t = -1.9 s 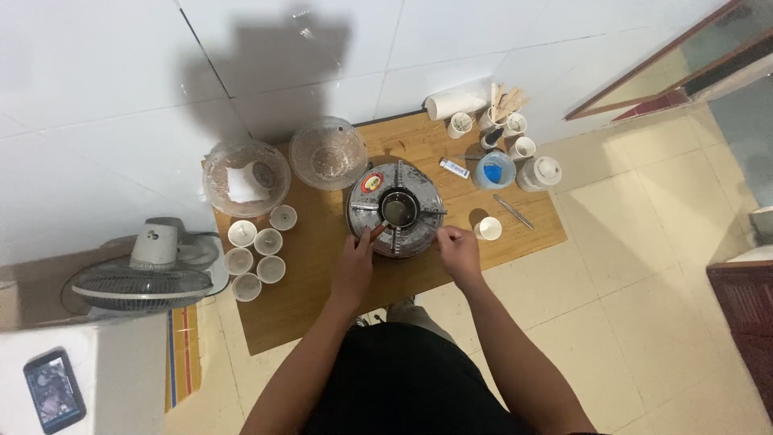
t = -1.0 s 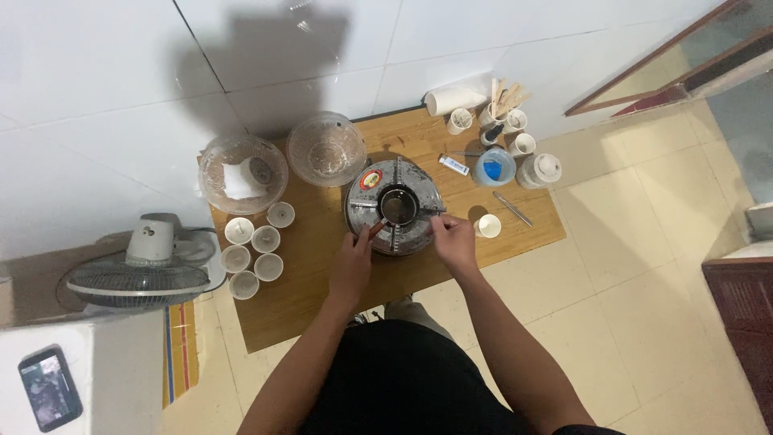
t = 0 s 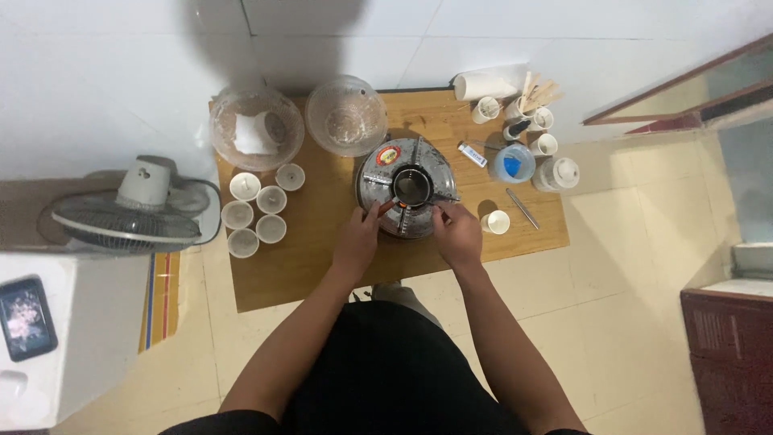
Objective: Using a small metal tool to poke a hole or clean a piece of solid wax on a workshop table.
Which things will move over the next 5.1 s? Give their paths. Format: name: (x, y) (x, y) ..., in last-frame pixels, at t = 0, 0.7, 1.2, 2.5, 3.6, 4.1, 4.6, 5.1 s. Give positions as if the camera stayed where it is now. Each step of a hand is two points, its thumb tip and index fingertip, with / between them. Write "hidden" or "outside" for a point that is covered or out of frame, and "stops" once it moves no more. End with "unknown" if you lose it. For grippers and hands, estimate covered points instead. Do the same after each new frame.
small metal pot with wooden handle: (411, 188) (410, 188) (408, 189) (410, 188) (411, 189) (411, 189) (414, 180) (426, 158)
long metal spoon: (431, 204) (427, 209) (437, 202) (437, 200) (450, 189) (450, 189) (449, 193) (460, 173)
round metal portable stove: (407, 186) (407, 186) (407, 186) (407, 186) (407, 186) (407, 186) (413, 178) (424, 157)
left hand: (377, 222)/(376, 205) (373, 222)/(374, 210) (376, 221)/(375, 207) (378, 219)/(376, 206) (379, 219)/(376, 205) (379, 220)/(377, 204) (386, 214)/(384, 198) (399, 192)/(396, 178)
right hand: (437, 208)/(437, 206) (433, 214)/(433, 210) (442, 209)/(442, 206) (444, 210)/(444, 208) (466, 210)/(463, 208) (466, 211)/(463, 205) (464, 215)/(464, 209) (474, 191)/(473, 186)

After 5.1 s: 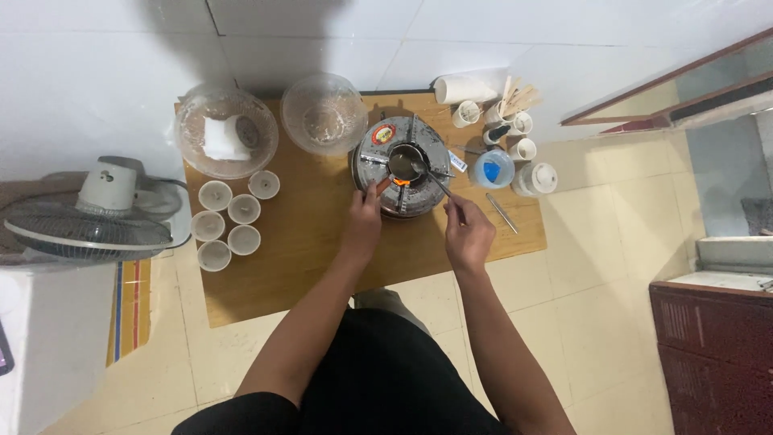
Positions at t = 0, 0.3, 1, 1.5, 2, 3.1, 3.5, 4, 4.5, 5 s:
small metal pot with wooden handle: (403, 166) (406, 149) (411, 131) (415, 135) (413, 133) stops
long metal spoon: (437, 184) (441, 166) (441, 151) (438, 162) (440, 158) (443, 157) (446, 155) (444, 154) (443, 159) (477, 168)
round metal portable stove: (402, 164) (404, 148) (408, 132) stops
left hand: (376, 200)/(373, 186) (378, 183)/(374, 170) (382, 165)/(378, 153) (381, 159)/(379, 149) (381, 163)/(382, 149) (382, 159)/(381, 148) stops
right hand: (452, 203)/(450, 197) (458, 183)/(456, 179) (453, 165)/(454, 160) (455, 181)/(456, 179) (453, 186)/(452, 192) (457, 179)/(455, 185) (461, 177)/(456, 183) (462, 175)/(456, 182) (460, 182)/(456, 187) (497, 189)/(489, 194)

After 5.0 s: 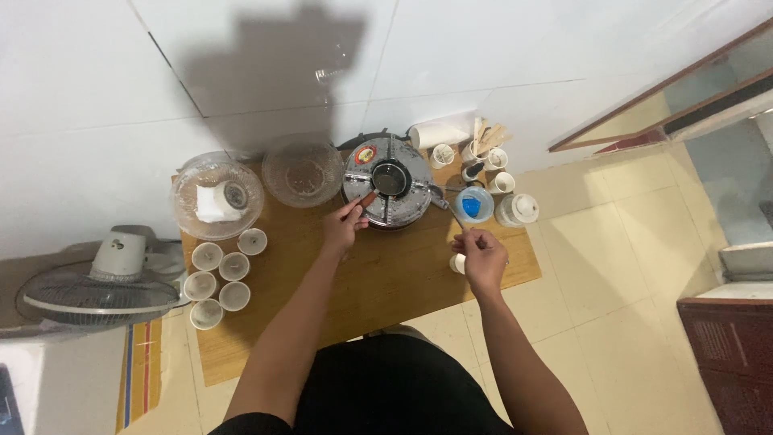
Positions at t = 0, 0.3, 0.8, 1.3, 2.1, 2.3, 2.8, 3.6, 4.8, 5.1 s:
small metal pot with wooden handle: (388, 180) (387, 180) (386, 182) (381, 181) (385, 179) (397, 176) (441, 216) (496, 280) (499, 268) (491, 266)
long metal spoon: (451, 211) (473, 206) (420, 197) (329, 197) (296, 185) stops
left hand: (359, 208)/(357, 199) (358, 207)/(356, 198) (358, 209)/(357, 202) (346, 209)/(344, 202) (359, 209)/(356, 199) (367, 210)/(364, 199) (414, 252)/(411, 236) (449, 311)/(458, 292) (325, 337)/(333, 336) (314, 342)/(326, 340)
right hand: (467, 231)/(460, 236) (489, 230)/(484, 233) (441, 221)/(439, 228) (332, 205)/(328, 208) (377, 263)/(371, 272) (382, 252)/(378, 252) (420, 250)/(405, 256) (461, 306)/(456, 303) (482, 306)/(474, 308) (481, 308)/(473, 316)

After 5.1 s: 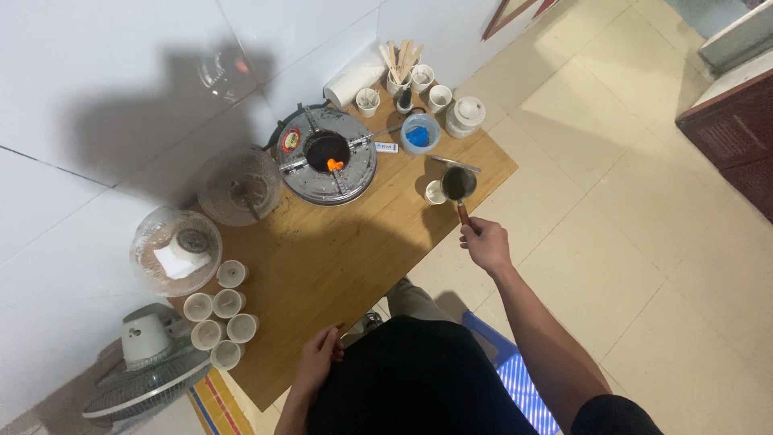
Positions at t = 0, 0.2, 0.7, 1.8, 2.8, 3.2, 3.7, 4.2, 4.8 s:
small metal pot with wooden handle: (458, 184) (454, 184) (449, 183) (441, 181) stops
left hand: (333, 331)/(345, 324) (330, 333)/(341, 327) (321, 340)/(332, 332) (314, 339)/(327, 333) (315, 338)/(324, 331) stops
right hand: (466, 227)/(462, 238) (465, 226)/(464, 237) (467, 226)/(466, 228) (472, 225)/(464, 221) (473, 227)/(467, 224) (472, 227)/(463, 221) (472, 226)/(468, 230) (471, 225)/(464, 221) (465, 229)/(462, 228)

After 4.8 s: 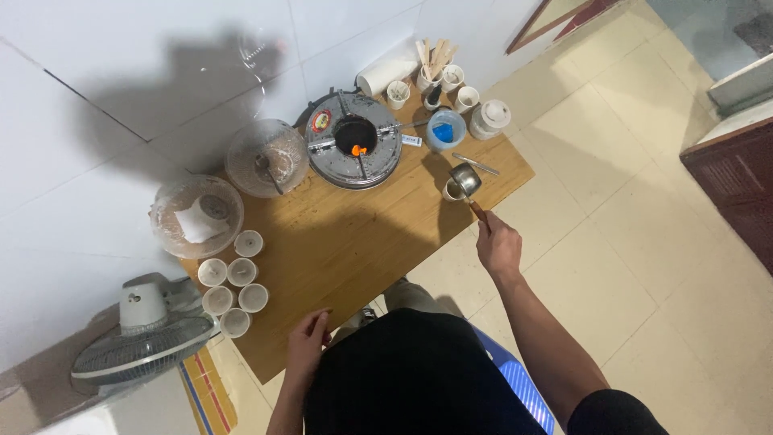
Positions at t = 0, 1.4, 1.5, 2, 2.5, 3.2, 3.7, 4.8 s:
small metal pot with wooden handle: (465, 180) (471, 175) (470, 177) (474, 169) (392, 137) (360, 134) stops
left hand: (324, 316)/(333, 310) (325, 316)/(333, 313) (326, 316)/(334, 312) (324, 314)/(333, 310) (319, 319)/(327, 313) (316, 329)/(325, 324) (320, 331)/(327, 325) (324, 325)/(332, 322)
right hand: (485, 224)/(481, 223) (487, 221)/(483, 220) (488, 221)/(481, 215) (487, 215)/(481, 213) (414, 177)/(408, 183) (386, 173)/(381, 173) (382, 168)/(376, 171) (415, 217)/(410, 220)

